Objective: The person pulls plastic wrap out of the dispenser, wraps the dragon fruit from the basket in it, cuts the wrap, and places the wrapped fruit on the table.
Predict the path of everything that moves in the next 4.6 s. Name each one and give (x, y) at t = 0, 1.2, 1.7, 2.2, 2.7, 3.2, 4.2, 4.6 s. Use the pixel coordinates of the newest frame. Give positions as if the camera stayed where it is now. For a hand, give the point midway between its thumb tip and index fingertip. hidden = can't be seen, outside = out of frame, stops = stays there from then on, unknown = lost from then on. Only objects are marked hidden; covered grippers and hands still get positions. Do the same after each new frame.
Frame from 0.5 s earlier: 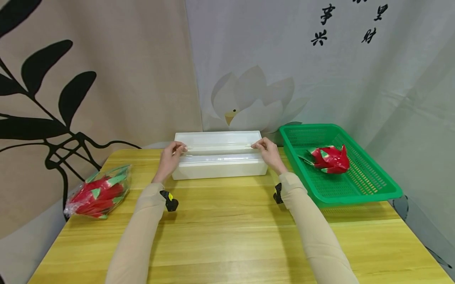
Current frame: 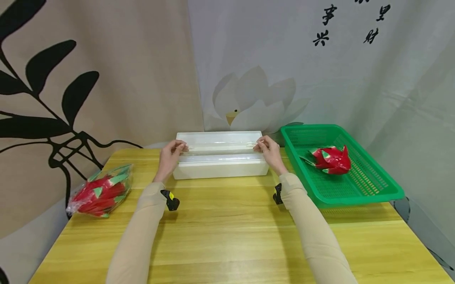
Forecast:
clear plastic wrap sheet: (220, 149) (221, 148) (221, 146) (221, 145) (221, 143) (220, 141) (221, 137) (221, 135)
left hand: (181, 144) (179, 139) (179, 136) (178, 133) (177, 129) (176, 126) (175, 120) (174, 116)
right hand: (253, 142) (254, 138) (255, 135) (255, 132) (256, 130) (257, 127) (259, 120) (261, 118)

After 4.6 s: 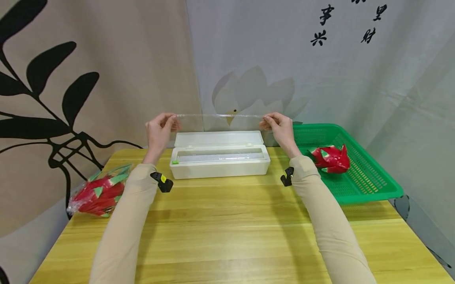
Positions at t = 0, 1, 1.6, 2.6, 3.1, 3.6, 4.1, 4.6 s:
clear plastic wrap sheet: (220, 135) (220, 131) (220, 127) (220, 122) (220, 120) (220, 118) (219, 115) (219, 113)
left hand: (173, 116) (171, 110) (170, 106) (167, 97) (165, 93) (164, 87) (163, 84) (161, 80)
right hand: (260, 118) (261, 112) (262, 107) (265, 99) (266, 94) (269, 90) (270, 87) (272, 82)

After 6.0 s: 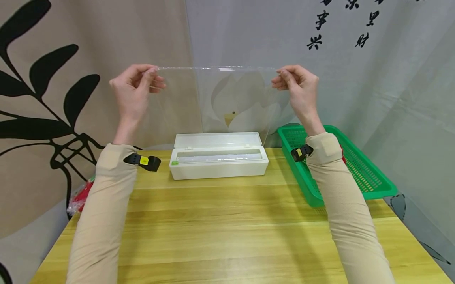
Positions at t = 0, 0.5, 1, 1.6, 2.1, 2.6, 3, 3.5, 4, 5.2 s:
clear plastic wrap sheet: (218, 107) (218, 105) (217, 105) (220, 143) (220, 183) (223, 209) (224, 213) (224, 215) stops
left hand: (154, 69) (152, 65) (149, 68) (142, 138) (140, 209) (154, 261) (163, 273) (168, 279) (172, 278) (179, 267)
right hand: (273, 73) (276, 67) (279, 70) (295, 133) (296, 204) (286, 245) (279, 255) (278, 260) (286, 260) (293, 254)

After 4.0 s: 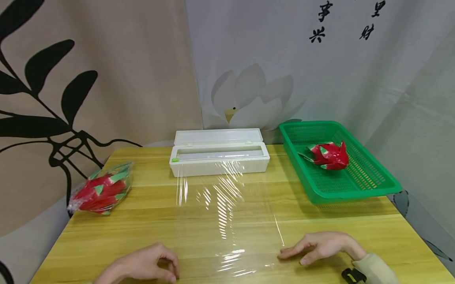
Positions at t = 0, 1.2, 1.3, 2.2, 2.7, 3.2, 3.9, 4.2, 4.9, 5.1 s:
red dragon fruit with green leaves: (330, 156) (330, 156) (330, 156) (330, 156) (330, 156) (327, 157) (326, 155) (326, 151) (318, 135) (311, 132)
left hand: (172, 276) (180, 264) stops
right hand: (287, 258) (294, 253) (293, 232) (322, 139) (321, 148) (319, 150) (319, 149) (320, 145) (317, 133) (312, 132)

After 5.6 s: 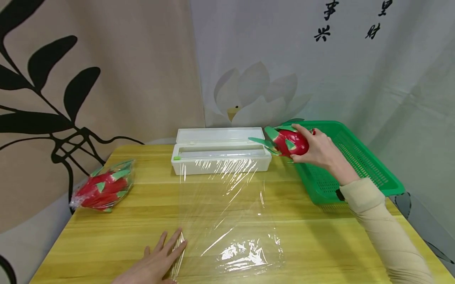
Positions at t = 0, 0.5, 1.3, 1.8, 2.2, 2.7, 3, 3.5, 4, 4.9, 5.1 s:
red dragon fruit with green leaves: (289, 142) (255, 164) (223, 202) (223, 210) (226, 210) (227, 214) (227, 217) stops
right hand: (289, 141) (255, 164) (224, 202) (222, 211) (225, 211) (226, 215) (229, 222) (261, 237) (271, 260) (265, 232) (260, 221)

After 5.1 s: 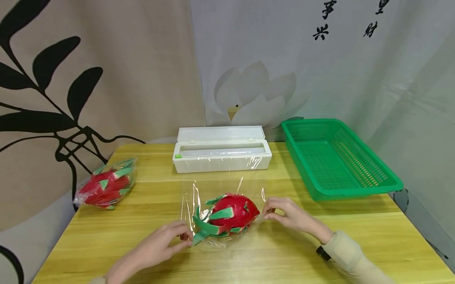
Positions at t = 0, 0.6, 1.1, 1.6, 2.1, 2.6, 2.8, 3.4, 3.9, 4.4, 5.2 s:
red dragon fruit with green leaves: (230, 215) (230, 215) (230, 215) (229, 213) (229, 213) (229, 213) (229, 213) (229, 209) (228, 201) (228, 198) (228, 187)
clear plastic wrap sheet: (225, 203) (224, 199) (224, 198) (225, 197) (225, 197) (225, 196) (225, 196) (226, 193) (225, 190) (225, 189) (226, 182)
left hand: (189, 243) (196, 220) (197, 217) (202, 220) (204, 225) (209, 217) (208, 217) (211, 208) (210, 197) (210, 193) (209, 178)
right hand: (260, 218) (250, 208) (249, 208) (247, 214) (245, 216) (245, 215) (245, 210) (244, 202) (242, 189) (241, 187) (241, 177)

